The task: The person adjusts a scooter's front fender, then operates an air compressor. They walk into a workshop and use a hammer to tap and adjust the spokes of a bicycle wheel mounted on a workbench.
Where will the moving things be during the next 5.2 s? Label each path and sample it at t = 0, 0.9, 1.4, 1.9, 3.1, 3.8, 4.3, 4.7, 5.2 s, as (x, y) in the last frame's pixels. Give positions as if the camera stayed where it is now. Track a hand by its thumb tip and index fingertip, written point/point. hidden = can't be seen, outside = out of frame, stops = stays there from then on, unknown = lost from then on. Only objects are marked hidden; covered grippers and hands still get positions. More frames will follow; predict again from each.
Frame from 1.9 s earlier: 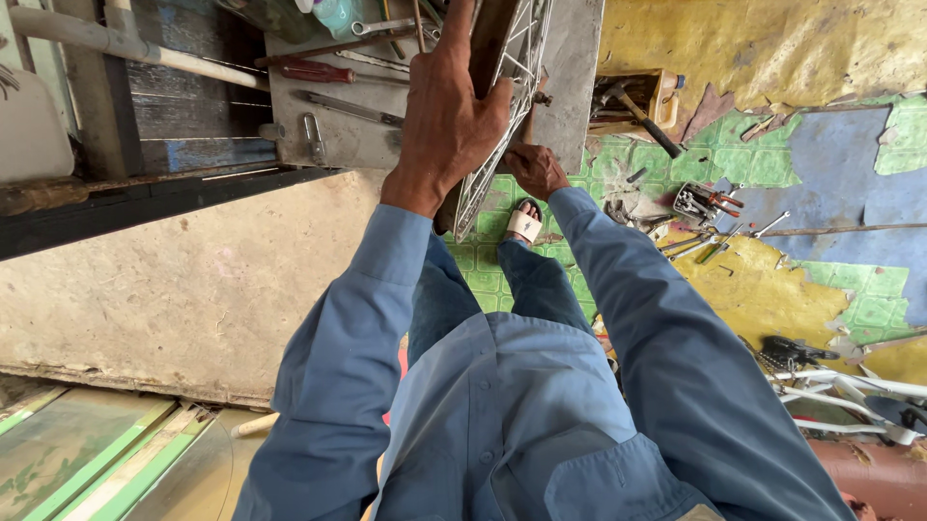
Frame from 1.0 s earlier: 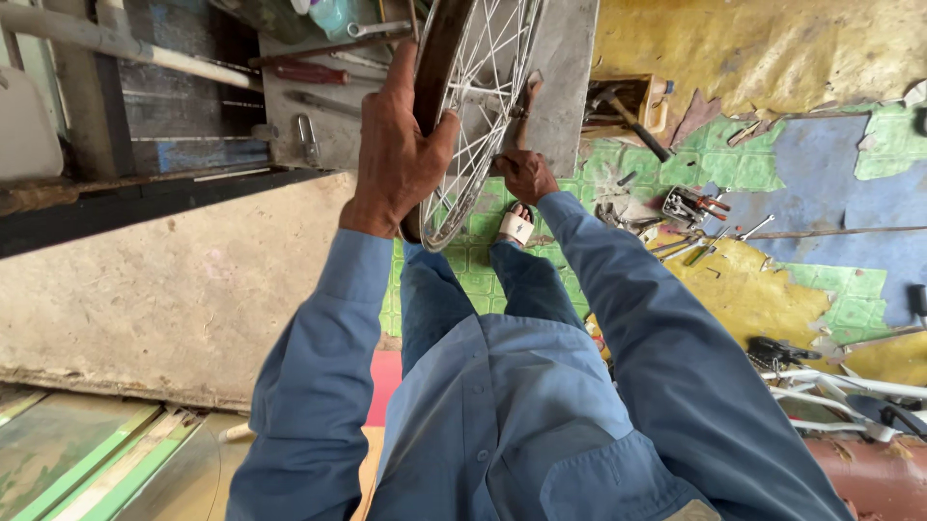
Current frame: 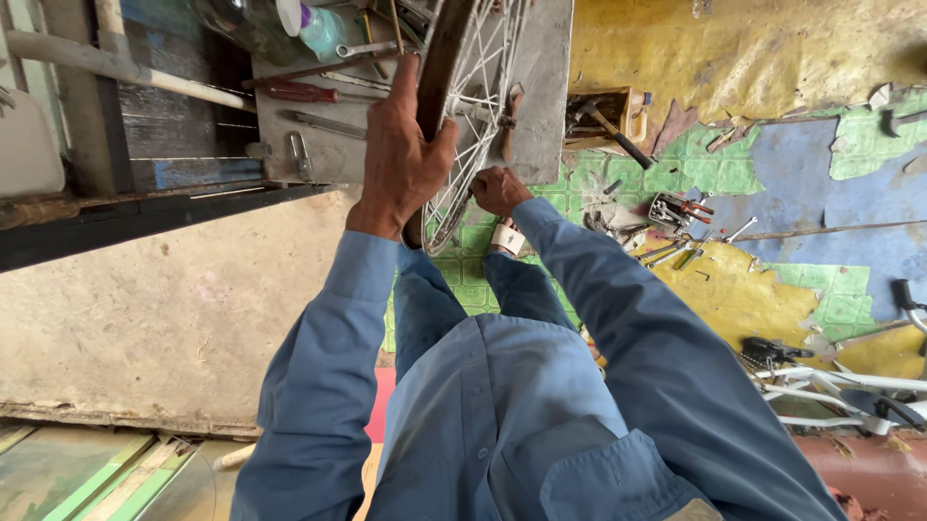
spoked bicycle wheel: (466, 107) (487, 87) (474, 88) (479, 79) (444, 94) (451, 77) (448, 54) (446, 47) (441, 45)
yellow utility knife: (471, 191) (477, 188) (510, 166) (494, 175) (498, 55) (439, 91) (437, 76) (442, 40) (435, 71)
left hand: (448, 115)/(422, 54) (484, 98)/(468, 39) (488, 71)/outside (481, 59)/outside (480, 53)/(480, 29) (455, 15)/(434, 2) (451, 0)/(429, 3) (436, 12)/(425, 3) (441, 6)/(426, 1)
right hand: (477, 178)/(484, 189) (476, 189)/(483, 192) (504, 169)/(510, 174) (487, 176)/(489, 185) (487, 67)/(478, 39) outside (466, 151)/(486, 134) (425, 76)/(454, 33) (482, 168)/(577, 129)

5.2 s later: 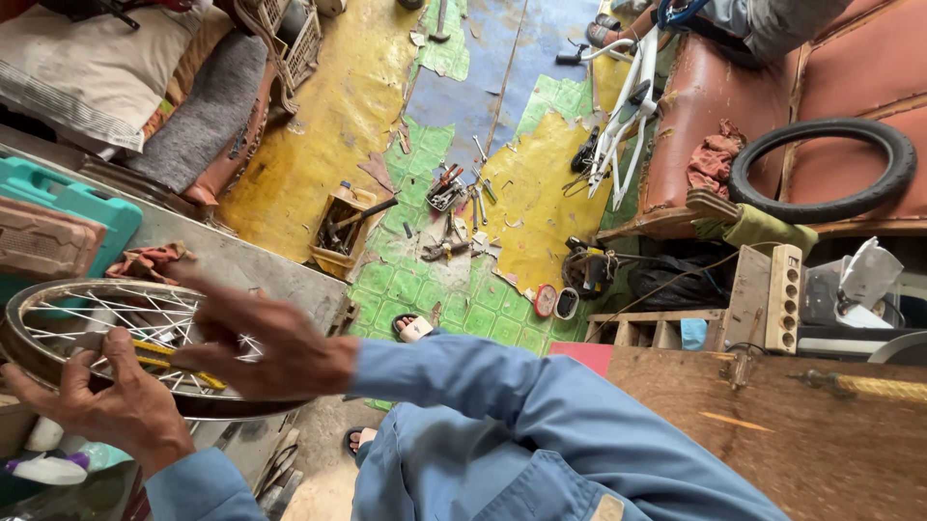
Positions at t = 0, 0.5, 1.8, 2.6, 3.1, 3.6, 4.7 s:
spoked bicycle wheel: (152, 347) (164, 341) (158, 367) (162, 371) (159, 371) (145, 364) (149, 367)
yellow utility knife: (171, 359) (172, 347) (306, 315) (295, 325) (290, 334) hidden (287, 336)
left hand: (119, 339)/(113, 348) (135, 334)/(126, 348) (100, 365)/(22, 382) (146, 382)/(55, 401) (146, 384)/(63, 403) (137, 384)/(48, 402) (149, 388)/(46, 400)
right hand: (194, 357)/(190, 289) (164, 367)/(138, 308) (305, 315)/(309, 311) (298, 327)/(297, 325) (291, 331)/(294, 329) stops

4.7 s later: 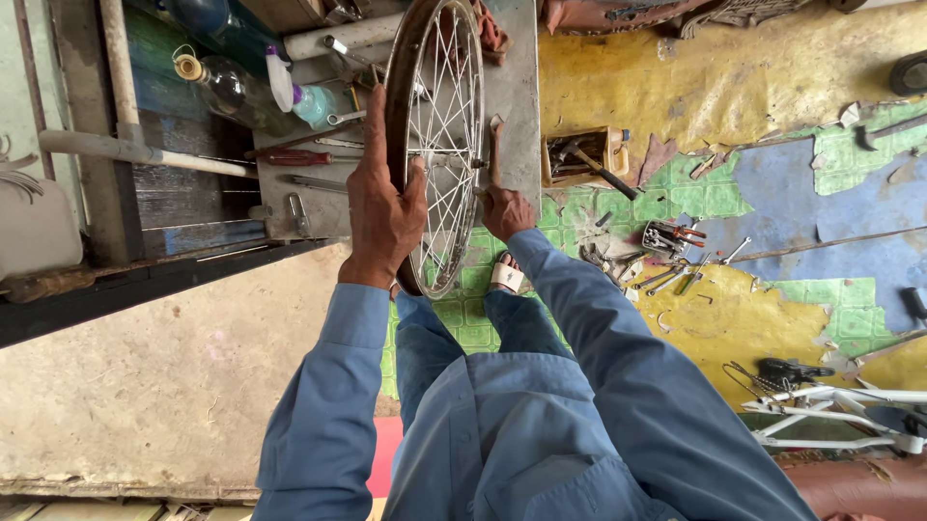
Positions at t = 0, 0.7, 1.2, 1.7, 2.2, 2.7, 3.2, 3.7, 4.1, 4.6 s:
yellow utility knife: (481, 192) (477, 207) (481, 212) (482, 215) (478, 237) (476, 243) (477, 245) (472, 248) (481, 231) (480, 227)
left hand: (417, 155)/(377, 89) (424, 152)/(380, 98) (422, 147)/(378, 88) (423, 146)/(380, 92) (424, 149)/(384, 93) (423, 150)/(383, 95) (426, 151)/(386, 95) (432, 148)/(396, 90) (423, 149)/(382, 89) (430, 151)/(389, 93)
right hand: (481, 195)/(486, 197) (477, 203)/(481, 211) (484, 209)/(483, 213) (487, 225)/(482, 217) (484, 240)/(482, 240) (476, 243)/(491, 256) (483, 248)/(486, 254) (482, 252)/(480, 252) (484, 232)/(487, 238) (487, 230)/(486, 237)

